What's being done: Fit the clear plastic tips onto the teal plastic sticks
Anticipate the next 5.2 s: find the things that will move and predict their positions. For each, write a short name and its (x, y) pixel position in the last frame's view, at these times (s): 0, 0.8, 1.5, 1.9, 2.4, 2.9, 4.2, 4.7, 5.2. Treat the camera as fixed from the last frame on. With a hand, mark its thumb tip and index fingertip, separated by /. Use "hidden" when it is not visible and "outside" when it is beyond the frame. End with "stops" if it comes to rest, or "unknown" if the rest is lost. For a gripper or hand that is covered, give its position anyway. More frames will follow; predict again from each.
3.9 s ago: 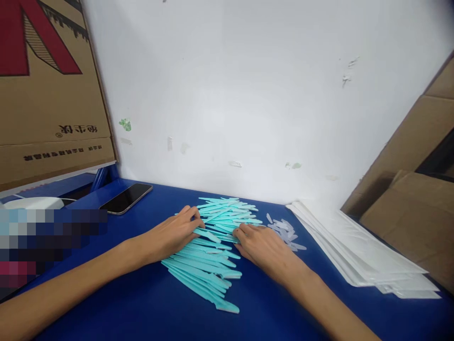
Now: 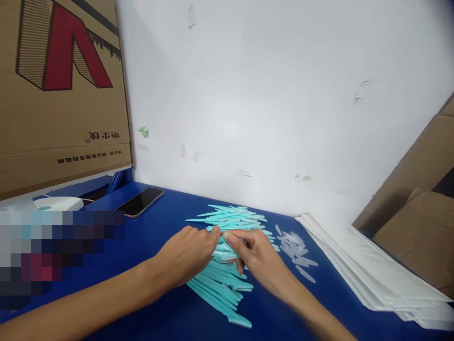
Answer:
bunch of teal plastic sticks: (219, 239) (225, 235) (218, 236) (205, 223) (214, 231) (213, 252) (216, 254) (228, 252) (223, 249)
small bunch of clear plastic tips: hidden hidden (238, 231) (287, 208) (290, 234) (290, 239) hidden hidden hidden
right hand: (225, 233)/(215, 249) (241, 228)/(255, 256) (246, 228)/(242, 243) (286, 207)/(280, 215) (285, 232)/(292, 245) (290, 241)/(286, 242) (260, 234)/(253, 241) (233, 251)/(249, 275) (294, 223)/(294, 232)

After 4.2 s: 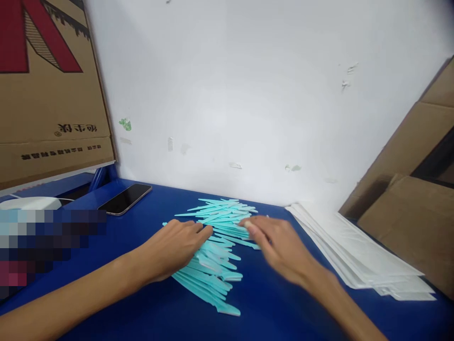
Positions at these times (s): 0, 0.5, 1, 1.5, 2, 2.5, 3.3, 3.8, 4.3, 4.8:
bunch of teal plastic sticks: (204, 248) (215, 245) (210, 243) hidden hidden hidden hidden hidden hidden hidden
bunch of teal plastic sticks: hidden hidden hidden hidden (234, 237) (234, 238) (227, 238) (227, 234) (223, 242) (221, 242)
left hand: (183, 240)/(200, 242) (193, 248)/(213, 245) (212, 244)/(206, 240) (209, 242)/(206, 244) (210, 248)/(211, 242) (212, 251)/(216, 245) (214, 257)/(218, 255) (213, 246)/(215, 249) (213, 249)/(218, 235) (205, 246)/(204, 246)
right hand: (246, 225)/(240, 233) (219, 244)/(235, 267) (283, 213)/(283, 222) (283, 223)/(285, 224) (259, 254)/(256, 235) (256, 248)/(255, 239) (243, 250)/(245, 252) (249, 246)/(247, 242) (242, 252)/(228, 245) (230, 251)/(226, 241)

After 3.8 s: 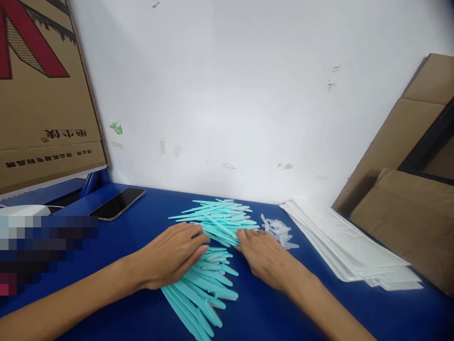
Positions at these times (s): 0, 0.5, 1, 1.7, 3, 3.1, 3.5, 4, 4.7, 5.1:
bunch of teal plastic sticks: (219, 234) (215, 242) (212, 242) (211, 241) (196, 234) (196, 234) (201, 241) hidden hidden hidden
small bunch of clear plastic tips: hidden hidden hidden (227, 239) (267, 222) (272, 223) (281, 225) hidden hidden hidden
left hand: (204, 247)/(207, 250) (206, 249)/(211, 236) (198, 248)/(197, 247) (212, 249)/(196, 260) (207, 237)/(191, 253) (206, 235)/(188, 251) (200, 243)/(187, 254) (199, 254)/(198, 253) (196, 234)/(201, 234) (191, 227)/(198, 229)
right hand: (242, 245)/(240, 242) (234, 251)/(220, 245) (221, 251)/(217, 241) (229, 242)/(229, 250) (267, 219)/(268, 229) (271, 220)/(273, 230) (280, 225)/(279, 229) (256, 221)/(253, 221) (242, 234)/(240, 228) (245, 233)/(243, 230)

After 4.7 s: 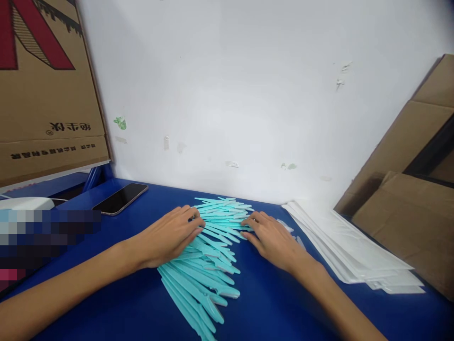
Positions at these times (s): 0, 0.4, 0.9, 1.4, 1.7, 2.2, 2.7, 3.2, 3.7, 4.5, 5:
bunch of teal plastic sticks: hidden hidden hidden hidden (215, 231) (215, 227) (216, 224) (206, 226) (207, 223) (201, 230) (196, 222)
small bunch of clear plastic tips: hidden hidden hidden hidden hidden hidden hidden hidden hidden (214, 226) (233, 213)
left hand: (199, 231)/(203, 231) (193, 225)/(200, 226) (189, 235)/(209, 240) (190, 235)/(205, 243) (190, 237)/(204, 243) (189, 238)/(203, 243) (188, 235)/(201, 240) (203, 235)/(201, 227) (203, 229)/(197, 237) (203, 234)/(198, 243) (198, 228)/(196, 238)
right hand: (245, 233)/(242, 227) (247, 232)/(245, 229) (248, 234)/(244, 229) (239, 229)/(242, 233) (227, 241)/(237, 233) (237, 235)/(234, 236) (265, 236)/(243, 221) (230, 235)/(209, 230) (235, 173)/(217, 188) (212, 228)/(203, 224) (235, 216)/(224, 214)

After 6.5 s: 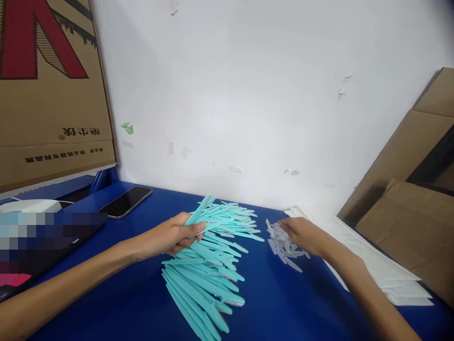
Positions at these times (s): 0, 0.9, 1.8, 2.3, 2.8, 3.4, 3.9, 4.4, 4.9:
bunch of teal plastic sticks: (196, 218) (207, 240) (210, 261) (208, 255) (207, 250) (209, 239) hidden hidden hidden
clear plastic tip: hidden (233, 224) (231, 249) (243, 232) (267, 213) hidden hidden hidden hidden
left hand: (210, 225)/(195, 237) (218, 253)/(207, 275) (220, 275)/(203, 305) (216, 273)/(202, 296) (215, 261)/(198, 289) (211, 243)/(197, 247) (209, 250)/(205, 246) (209, 254)/(211, 243) (208, 256)/(213, 242)
right hand: (278, 225)/(281, 235) (237, 233)/(233, 229) (228, 253)/(223, 242) (245, 234)/(241, 232) (265, 215)/(260, 224) (260, 239)/(259, 248) (250, 238)/(247, 245) (239, 250)/(234, 254) (239, 250)/(229, 252)

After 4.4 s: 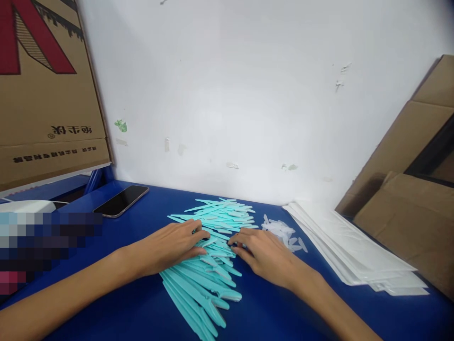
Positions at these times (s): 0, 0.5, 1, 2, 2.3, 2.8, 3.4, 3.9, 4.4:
teal plastic stick: hidden hidden hidden hidden hidden hidden (216, 236) (213, 232) (202, 227)
left hand: (205, 251)/(208, 240) (204, 253)/(210, 239) (202, 253)/(205, 244) (205, 254)/(211, 244) (202, 252)/(215, 246) (197, 251)/(215, 247) (206, 255)/(214, 246) (202, 231)/(202, 235) (194, 215)/(188, 226)
right hand: (236, 246)/(231, 250) (236, 247)/(226, 248) (238, 240)/(231, 241) (237, 238)/(235, 238) (236, 238)/(236, 239) (237, 239)/(234, 237) (236, 238)/(235, 239) (231, 235)/(228, 234) (253, 218)/(250, 219)

